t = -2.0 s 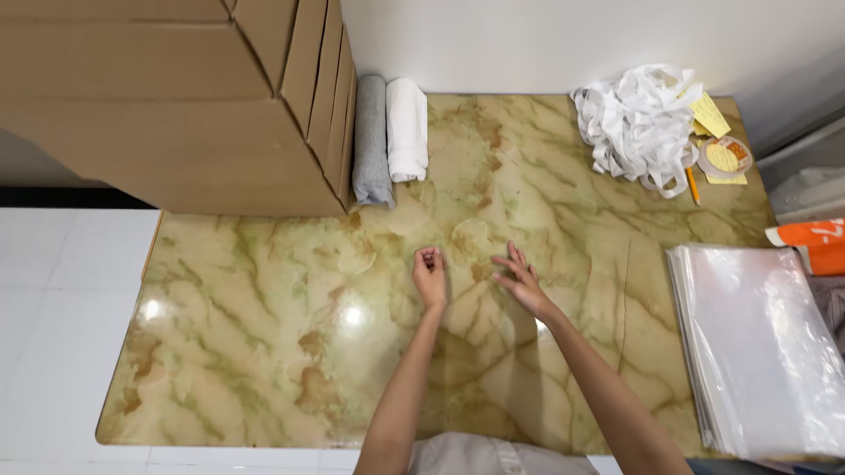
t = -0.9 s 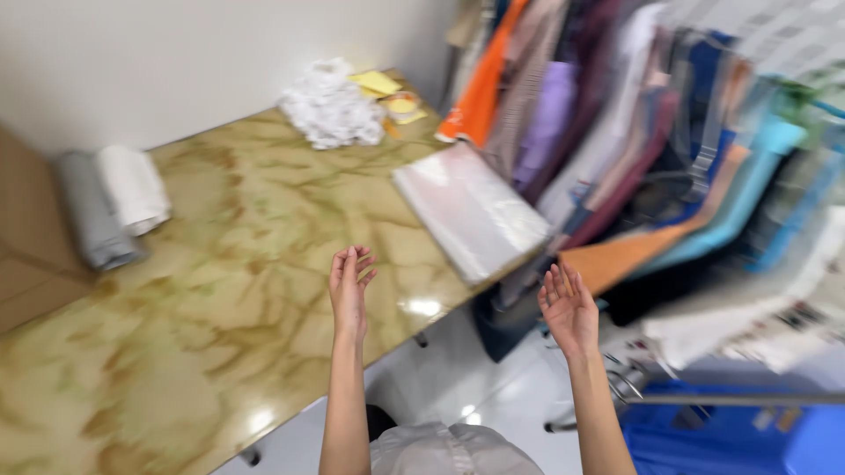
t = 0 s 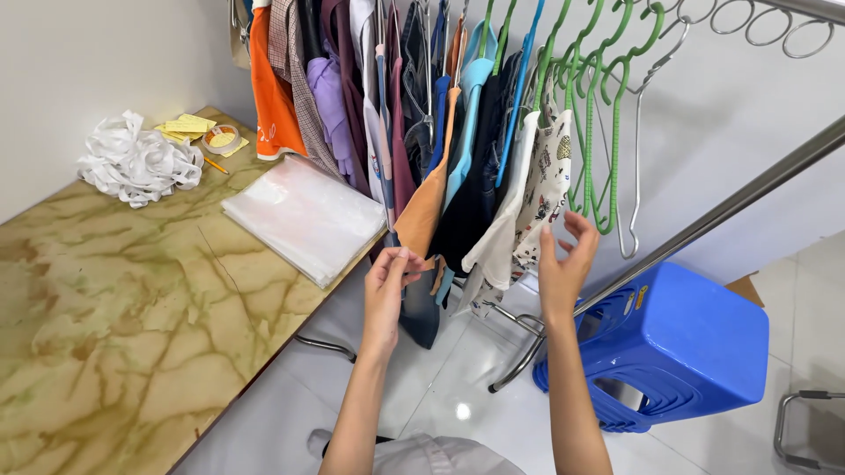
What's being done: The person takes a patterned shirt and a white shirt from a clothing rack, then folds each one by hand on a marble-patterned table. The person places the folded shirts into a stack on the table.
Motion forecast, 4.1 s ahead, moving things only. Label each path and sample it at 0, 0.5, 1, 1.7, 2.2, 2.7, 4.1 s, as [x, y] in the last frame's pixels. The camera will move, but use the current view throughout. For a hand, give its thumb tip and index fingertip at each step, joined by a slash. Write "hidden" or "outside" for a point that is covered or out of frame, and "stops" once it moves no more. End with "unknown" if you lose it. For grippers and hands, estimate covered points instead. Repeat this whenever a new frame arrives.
white patterned shirt: [545, 185] [538, 191] [532, 193] [540, 192] [548, 201] [522, 300] [495, 326]
left hand: [405, 249]/[417, 260] [518, 246]/[512, 235] [538, 219]/[513, 209] [543, 273]/[533, 273] [552, 281]/[554, 269] [557, 247]/[554, 248] [502, 302]/[495, 294]
right hand: [545, 229]/[569, 214] [537, 221]/[541, 226] [515, 257]/[513, 258] [535, 225]/[548, 214] [568, 245]/[557, 266] [558, 270]/[551, 284] [519, 286]/[517, 291]

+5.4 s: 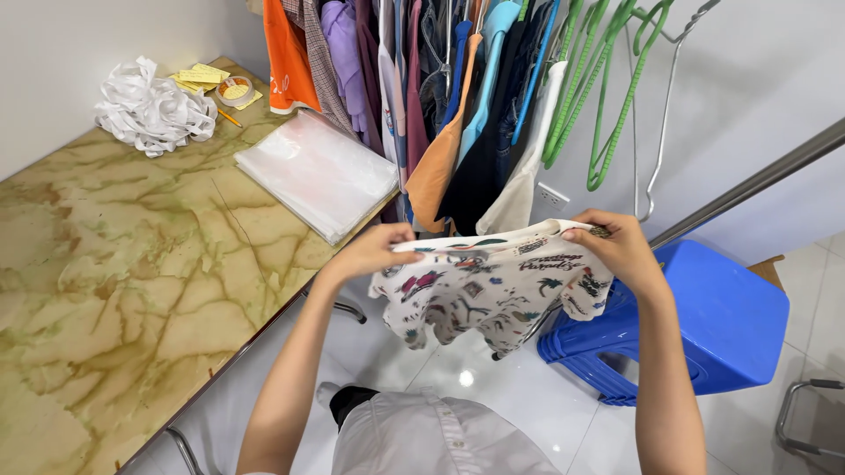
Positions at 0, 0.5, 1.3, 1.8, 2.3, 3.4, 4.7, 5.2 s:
white patterned shirt: [491, 284] [478, 271] [450, 295] [448, 277] [449, 304] [469, 314] [186, 345] [170, 322]
left hand: [420, 261]/[413, 253] [389, 223]/[382, 223] [383, 240]/[373, 246] [452, 215]/[458, 215] [449, 216]/[434, 225] [466, 286]/[448, 229] [127, 326]/[106, 331] [101, 299]/[86, 303]
right hand: [561, 237]/[560, 232] [562, 238]/[567, 231] [548, 260]/[545, 269] [464, 235]/[452, 228] [454, 243]/[444, 231] [462, 293]/[454, 286] [202, 266]/[190, 268] [147, 255]/[151, 252]

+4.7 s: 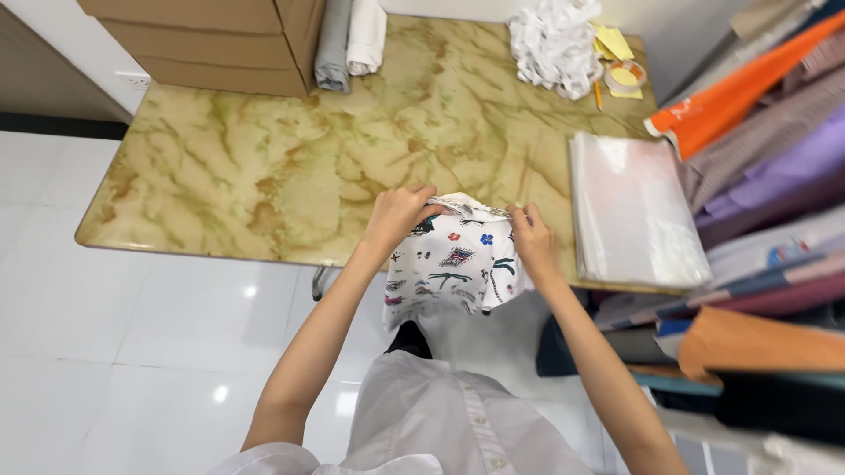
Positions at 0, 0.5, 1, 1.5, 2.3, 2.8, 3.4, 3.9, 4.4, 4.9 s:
white patterned shirt: [453, 257] [430, 210] [427, 208] [426, 191] [414, 187] [415, 188] [416, 189] [423, 204] [415, 194] [413, 209]
left hand: [442, 211]/[430, 201] [415, 154]/[404, 147] [414, 132]/[406, 110] [462, 163]/[452, 136] [405, 158]/[401, 143] [404, 153]/[400, 139] [403, 151]/[398, 136] [390, 130]/[381, 129] [376, 118]/[383, 132] [381, 159]/[383, 151]
right hand: [515, 217]/[507, 210] [462, 153]/[466, 153] [467, 124]/[477, 124] [477, 164]/[489, 184] [417, 170]/[429, 151] [433, 148]/[434, 138] [432, 153]/[434, 136] [455, 143]/[467, 137] [451, 142]/[456, 137] [455, 154]/[446, 147]

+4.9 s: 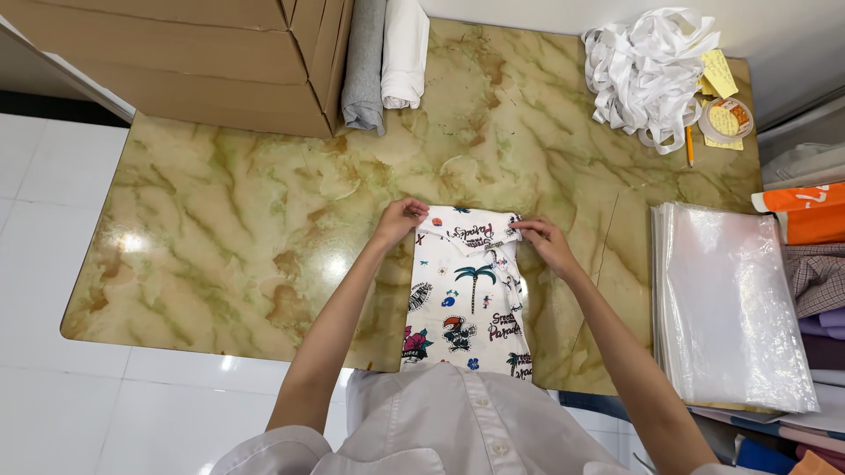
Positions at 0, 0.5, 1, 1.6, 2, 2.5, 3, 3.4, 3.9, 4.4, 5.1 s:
left hand: [425, 218]/[427, 207] [432, 221]/[432, 194] [431, 231]/[441, 214] [430, 245]/[428, 234] [429, 235]/[428, 220] [423, 203]/[433, 196] [431, 197]/[436, 195] [495, 220]/[498, 199] [494, 225]/[497, 203] [467, 220]/[469, 196] [459, 226]/[461, 217]
right hand: [522, 230]/[512, 220] [513, 237]/[501, 202] [513, 236]/[512, 222] [508, 254]/[510, 242] [510, 251]/[510, 230] [515, 217]/[517, 204] [522, 217]/[522, 212] [517, 220]/[520, 218] [508, 222]/[508, 197] [506, 226]/[508, 205] [509, 240]/[506, 219]

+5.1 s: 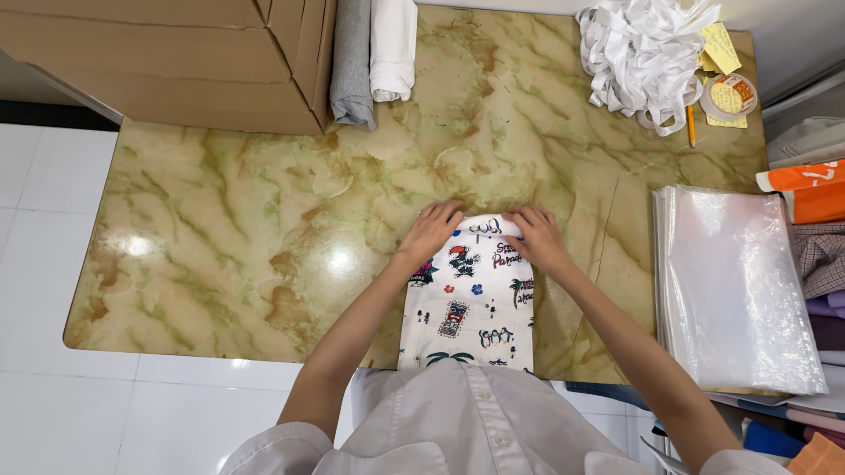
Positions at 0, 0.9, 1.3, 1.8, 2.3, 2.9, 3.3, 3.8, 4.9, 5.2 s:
left hand: [455, 226]/[457, 217] [457, 241]/[467, 220] [465, 239]/[467, 215] [438, 224]/[440, 200] [428, 210]/[400, 175] [420, 189]/[410, 181] [485, 243]/[487, 213] [480, 251]/[484, 225] [455, 232]/[461, 227] [449, 243]/[456, 232]
right hand: [507, 238]/[503, 217] [499, 247]/[500, 221] [494, 249]/[497, 225] [502, 237]/[502, 215] [513, 221]/[514, 208] [504, 227]/[515, 220] [504, 233]/[517, 224] [508, 235]/[506, 206] [511, 254]/[508, 225] [512, 254]/[506, 226]

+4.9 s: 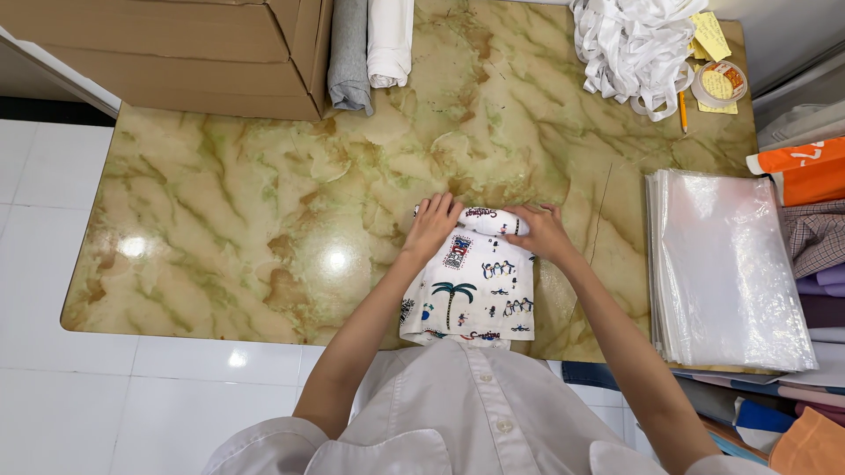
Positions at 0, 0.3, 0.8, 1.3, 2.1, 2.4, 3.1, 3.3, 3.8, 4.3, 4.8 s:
white patterned shirt: [470, 273] [470, 276] [469, 279] [466, 271] [469, 277] [473, 277] [466, 252] [472, 250] [471, 246] [474, 250] [473, 243]
left hand: [450, 217]/[455, 212] [444, 228]/[450, 217] [417, 230]/[394, 194] [416, 213]/[379, 183] [466, 233]/[462, 207] [453, 238]/[452, 212] [422, 223]/[396, 177] [415, 211]/[387, 173] [413, 200]/[385, 178] [441, 220]/[415, 194] [436, 236]/[401, 203]
right hand: [505, 238]/[502, 210] [506, 239]/[500, 211] [505, 238]/[501, 216] [505, 232]/[501, 215] [500, 240]/[503, 233] [496, 248]/[505, 235] [509, 241]/[506, 213] [514, 237]/[509, 217] [510, 225]/[510, 215] [503, 251]/[513, 222] [509, 237]/[520, 214]

